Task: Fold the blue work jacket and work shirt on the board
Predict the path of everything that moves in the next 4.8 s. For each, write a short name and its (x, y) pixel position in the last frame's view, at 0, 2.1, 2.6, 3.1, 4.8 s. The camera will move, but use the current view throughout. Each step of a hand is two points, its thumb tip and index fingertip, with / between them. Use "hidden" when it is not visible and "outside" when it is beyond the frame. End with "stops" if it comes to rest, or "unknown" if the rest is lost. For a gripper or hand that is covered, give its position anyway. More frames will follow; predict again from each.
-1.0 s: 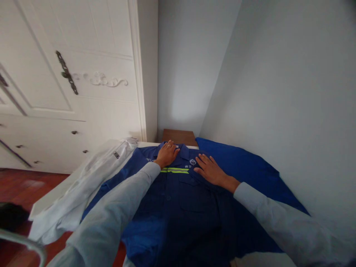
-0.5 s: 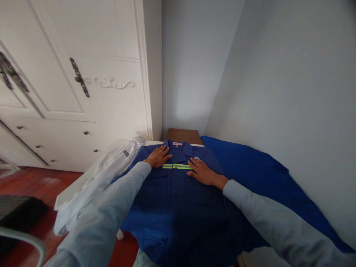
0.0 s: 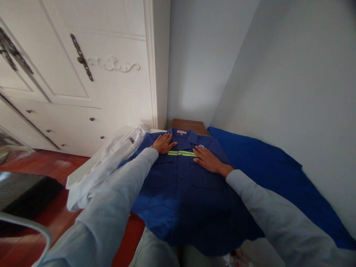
navy work shirt with neon stripe: (181, 182) hidden (197, 218) (188, 204) (184, 205)
left hand: (176, 143)/(172, 135) (178, 186)/(172, 166) (179, 186)/(172, 165) (179, 187)/(172, 165) (122, 241)/(126, 231)

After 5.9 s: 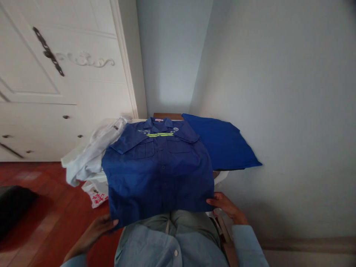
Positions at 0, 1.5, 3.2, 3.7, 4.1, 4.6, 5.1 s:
navy work shirt with neon stripe: (160, 165) (160, 160) (157, 179) (157, 180) (154, 157) (159, 139) (159, 144)
left hand: (118, 220)/(117, 221) (65, 190)/(57, 191) (52, 229)/(46, 238) (31, 237)/(37, 235) (47, 155)/(44, 149) (134, 115)/(130, 115) (133, 114)/(128, 114)
right hand: (207, 201)/(205, 203) (235, 172)/(234, 172) (238, 214)/(232, 213) (241, 200)/(234, 204) (234, 148)/(230, 148) (188, 117)/(192, 118) (191, 121)/(193, 120)

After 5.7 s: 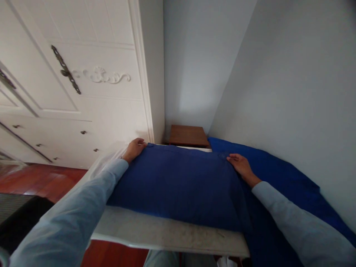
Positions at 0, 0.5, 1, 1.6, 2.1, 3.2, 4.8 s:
navy work shirt with neon stripe: (181, 183) (180, 181) (178, 181) (183, 184) (185, 184) (192, 185) (337, 263)
left hand: (148, 143)/(144, 141) (127, 171)/(124, 164) unknown
right hand: (227, 156)/(230, 155) (243, 188)/(242, 179) (249, 225)/(249, 222) (264, 221)/(261, 214) (258, 217)/(258, 210) (230, 163)/(224, 167) outside

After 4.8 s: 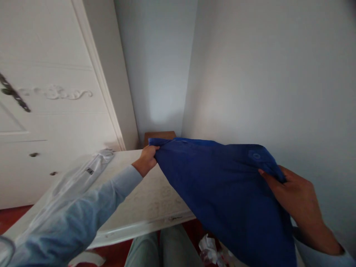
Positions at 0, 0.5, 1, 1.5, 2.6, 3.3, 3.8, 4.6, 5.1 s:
navy work shirt with neon stripe: (228, 189) (227, 185) (219, 174) (218, 178) (217, 173) (214, 171) (214, 171) (194, 159) (211, 172)
left hand: (162, 149)/(161, 140) (183, 138)/(183, 134) (184, 134)/(184, 133) unknown
right hand: (261, 170)/(260, 169) (263, 183)/(267, 192) (245, 171)/(249, 178) (241, 186)/(235, 186) (249, 190)/(248, 189) (186, 141)/(183, 142) (180, 134)/(176, 134) (174, 141)/(177, 141) (173, 136)/(173, 136)

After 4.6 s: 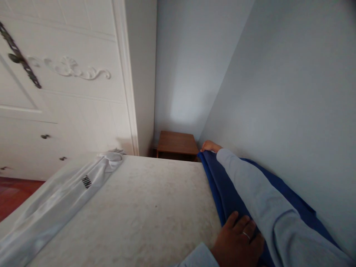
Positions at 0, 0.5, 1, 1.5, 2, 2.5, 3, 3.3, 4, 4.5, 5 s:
navy work shirt with neon stripe: (236, 199) (293, 261) stops
white CHINA T-shirt: (70, 194) (70, 194) (70, 194) (70, 194) (70, 194) (34, 232) outside outside outside outside hidden
left hand: outside/(269, 236) outside/(265, 233) outside/(263, 234) (269, 266)/(261, 233) (191, 235)/(194, 218) (45, 219)/(49, 220) (103, 227)/(106, 215) (103, 224)/(104, 212) (73, 219)/(84, 215) (126, 253)/(130, 236) outside/(175, 227)
right hand: (199, 152)/(202, 153) (199, 145)/(198, 145) (208, 156)/(207, 153) (267, 190)/(260, 180) (246, 244)/(232, 229) outside (144, 246)/(145, 234) (132, 221)/(136, 204) (174, 168)/(176, 169) (216, 200)/(222, 198) outside

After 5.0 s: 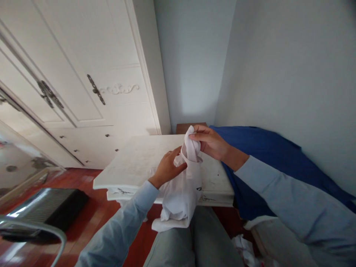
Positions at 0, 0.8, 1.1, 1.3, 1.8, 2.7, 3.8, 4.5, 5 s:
white CHINA T-shirt: (182, 182) (163, 171) (163, 171) (159, 166) (164, 163) (173, 178) (183, 174) (174, 161) (177, 176)
left hand: (187, 164)/(186, 149) (164, 132)/(161, 129) (162, 134)/(157, 129) (140, 134)/(130, 131) (121, 142)/(122, 135) unknown
right hand: (188, 137)/(191, 134) (180, 172)/(173, 152) (166, 168)/(165, 161) (174, 154)/(178, 157) (195, 110)/(198, 114) (185, 156)/(194, 160) (207, 151)/(208, 144) (236, 114)/(237, 116) (215, 136)/(213, 139)

